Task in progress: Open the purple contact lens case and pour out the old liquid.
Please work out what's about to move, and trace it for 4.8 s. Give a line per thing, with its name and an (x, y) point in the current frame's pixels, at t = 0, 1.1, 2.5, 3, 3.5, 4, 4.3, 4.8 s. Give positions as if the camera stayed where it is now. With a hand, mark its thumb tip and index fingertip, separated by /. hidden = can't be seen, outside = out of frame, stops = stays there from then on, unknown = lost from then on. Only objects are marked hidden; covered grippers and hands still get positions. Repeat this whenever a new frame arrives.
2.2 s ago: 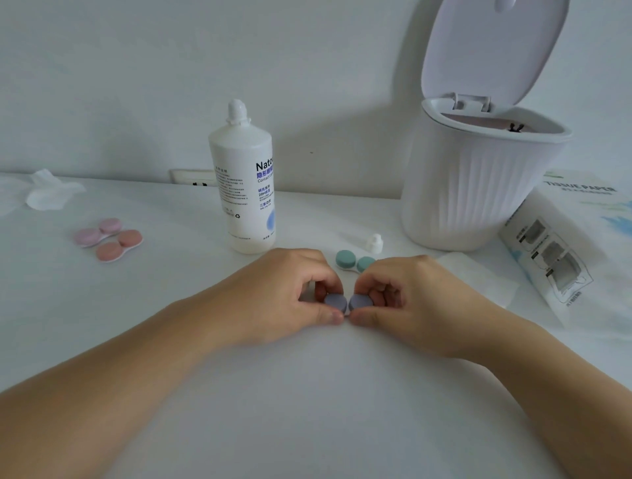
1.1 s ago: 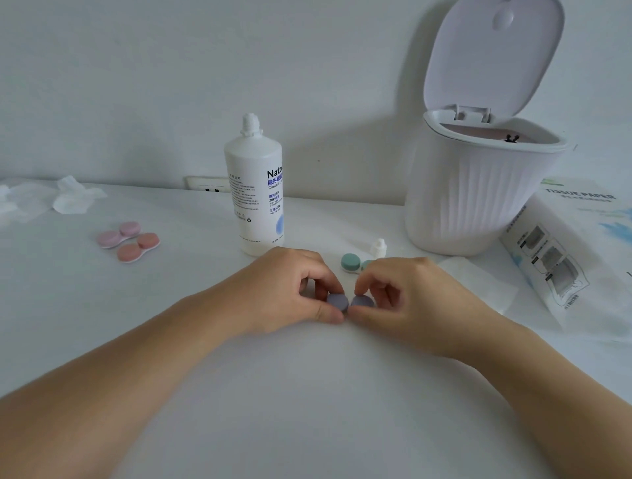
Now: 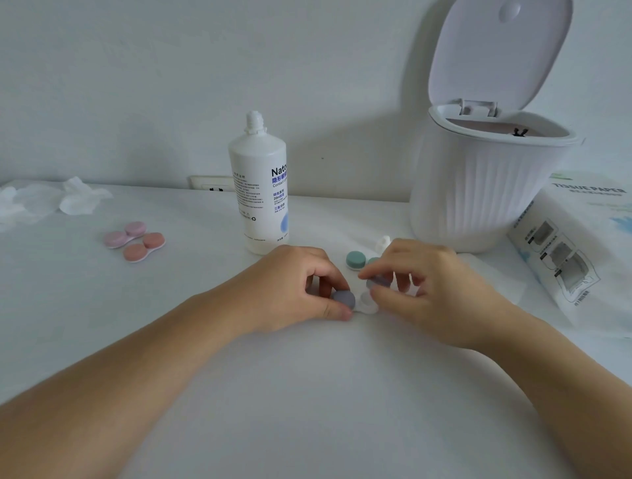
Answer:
purple lens case cap: (344, 299) (346, 300) (346, 298) (347, 300) (349, 301) (348, 303) (349, 302) (348, 286)
left hand: (352, 314)/(350, 297) (353, 317)/(348, 297) (356, 306)/(351, 299) (370, 326)/(355, 286) (356, 315)/(361, 287) (346, 311)/(364, 286) (367, 325)/(369, 281) (361, 295)/(370, 283)
right hand: (371, 289)/(361, 284) (372, 306)/(370, 285) (364, 309)/(376, 301) (364, 312)/(379, 304) (367, 311)/(382, 305) (368, 313)/(379, 305) stops

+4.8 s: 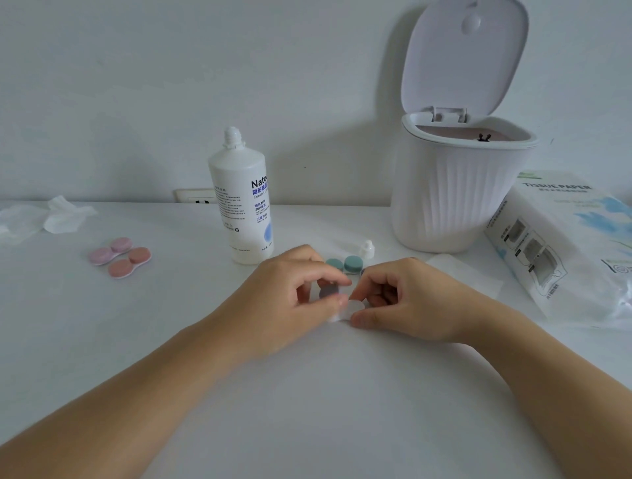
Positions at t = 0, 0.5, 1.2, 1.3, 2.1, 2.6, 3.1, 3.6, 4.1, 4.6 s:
white contact lens case base: (345, 311) (343, 310) (344, 307) (344, 307) (339, 291) (335, 291) (344, 247) (404, 107) (440, 107) (449, 94)
purple lens case cap: (329, 291) (314, 279) (317, 282) stops
white folded tissue: (466, 276) (466, 276) (466, 276) (466, 276) (466, 276) (437, 288) (440, 291) (445, 293) stops
left hand: (343, 299)/(352, 287) (321, 285)/(310, 276) (339, 328)/(339, 301) (340, 327)/(338, 304) (333, 303)/(332, 292) (330, 302)/(333, 288) (334, 254)/(338, 246) (397, 106)/(393, 102) (436, 108)/(444, 103) (442, 79)/(446, 86)
right hand: (349, 318)/(358, 308) (352, 319)/(358, 311) (353, 314)/(353, 304) (353, 315)/(354, 305) (416, 251)/(417, 246) (428, 280)/(455, 295) (434, 281)/(434, 287) (439, 277)/(441, 287) (441, 272)/(440, 280) (440, 270)/(440, 279)

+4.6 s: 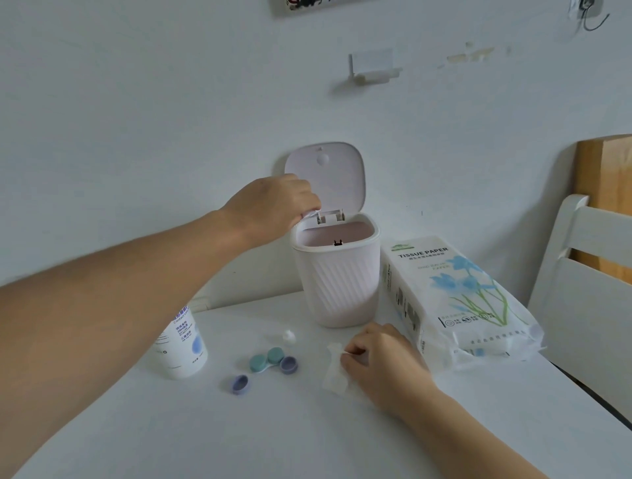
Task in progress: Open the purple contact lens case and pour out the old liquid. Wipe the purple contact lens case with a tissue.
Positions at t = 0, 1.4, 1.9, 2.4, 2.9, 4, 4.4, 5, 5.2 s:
white contact lens case base: (311, 214) (289, 212) (269, 352) (262, 358) (259, 350) (263, 370) (264, 373) (262, 378) (265, 385)
white folded tissue: (340, 369) (339, 371) (326, 341) (273, 339) (254, 336) (263, 379) (259, 401) (260, 382) (262, 417)
left hand: (301, 207)/(308, 209) (294, 216)/(284, 208) (265, 359)/(260, 349) (255, 373)/(259, 352) (254, 361)/(256, 340) (268, 385)/(259, 361) (260, 381)/(265, 360) (269, 394)/(253, 379) (262, 397)/(266, 374)
right hand: (343, 346)/(347, 353) (344, 347)/(349, 358) (331, 317)/(329, 330) (290, 315)/(283, 326) (285, 343)/(273, 340) (273, 356)/(273, 382) (270, 373)/(284, 402) (270, 362)/(275, 392) (268, 393)/(294, 417)

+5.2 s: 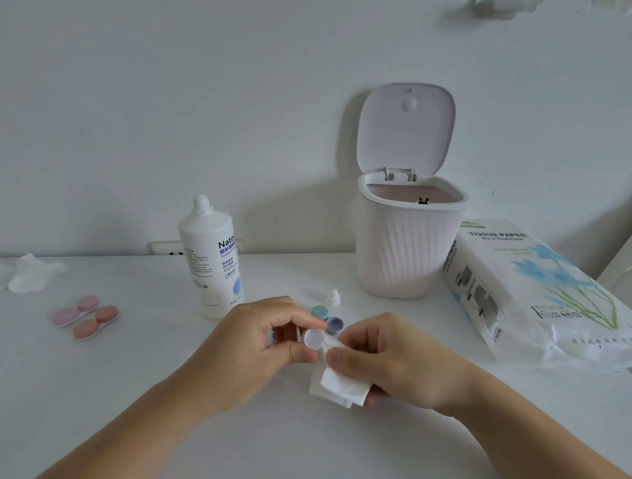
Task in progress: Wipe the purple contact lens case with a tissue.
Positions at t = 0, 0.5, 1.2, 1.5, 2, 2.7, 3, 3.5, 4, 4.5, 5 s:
white contact lens case base: (323, 343) (326, 330) (311, 311) (304, 322) (320, 324) (326, 326) (323, 329) (324, 332) (322, 339) stops
white folded tissue: (342, 378) (345, 332) (351, 347) (356, 306) (338, 339) (343, 341) (341, 361) (344, 332) (343, 367) (342, 348) (339, 332)
left hand: (316, 355)/(328, 331) (340, 351)/(312, 333) (304, 313)/(316, 290) (302, 321)/(325, 292) (324, 335)/(319, 329) (324, 338)/(332, 314) (320, 340)/(329, 313) (337, 349)/(317, 338) (325, 349)/(317, 331) (327, 345)/(313, 334) (345, 352)/(307, 339)
right hand: (328, 351)/(355, 383) (336, 312)/(334, 346) (338, 322)/(344, 352) (357, 285)/(350, 313) (330, 314)/(327, 338) (333, 312)/(333, 347) (325, 332)/(332, 363) (336, 313)/(336, 346) (328, 341)/(343, 370) (329, 329)/(340, 363) (331, 312)/(329, 348)

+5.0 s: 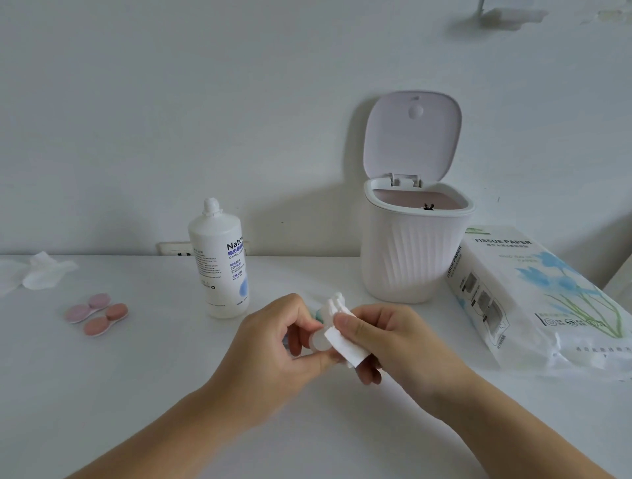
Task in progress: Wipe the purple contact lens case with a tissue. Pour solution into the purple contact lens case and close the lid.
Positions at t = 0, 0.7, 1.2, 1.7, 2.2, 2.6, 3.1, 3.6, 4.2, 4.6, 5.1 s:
white contact lens case base: (324, 339) (325, 327) (308, 310) (310, 311) (323, 323) (336, 334) (359, 328) (354, 303) (329, 296) (326, 309) (324, 319)
white folded tissue: (344, 335) (357, 347) (393, 322) (388, 321) (376, 360) stops
white lens solution bottle: (220, 263) (220, 263) (220, 263) (220, 263) (220, 263) (220, 263) (220, 263) (225, 265) (248, 276) (245, 283) (249, 285)
left hand: (349, 354)/(313, 341) (325, 340)/(313, 320) (310, 321)/(297, 307) (312, 317)/(297, 312) (328, 334)/(311, 321) (333, 332)/(312, 318) (233, 260)/(190, 232) (244, 274)/(224, 251) (256, 313)/(249, 258) (248, 313)/(250, 258) (243, 304)/(252, 256)
right hand: (336, 315)/(333, 350) (342, 329)/(350, 347) (393, 309)/(386, 286) (389, 293)/(400, 328) (340, 339)/(337, 321) (341, 348)/(342, 333) (365, 336)/(366, 330) (356, 311)/(354, 300) (340, 306)/(332, 293) (336, 320)/(329, 304) (329, 329)/(327, 313)

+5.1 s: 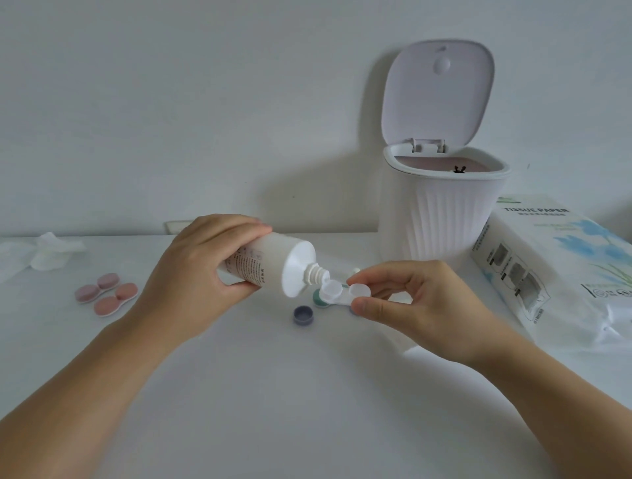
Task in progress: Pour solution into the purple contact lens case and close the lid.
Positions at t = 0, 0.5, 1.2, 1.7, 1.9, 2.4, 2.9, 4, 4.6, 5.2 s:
left hand: (256, 281)/(264, 230) (252, 274)/(263, 230) (248, 266)/(264, 227) (249, 266)/(263, 227) (250, 265)/(262, 225) (248, 267)/(263, 226) (250, 267)/(263, 227) (256, 288)/(258, 231) (256, 279)/(263, 232) (259, 283)/(265, 231)

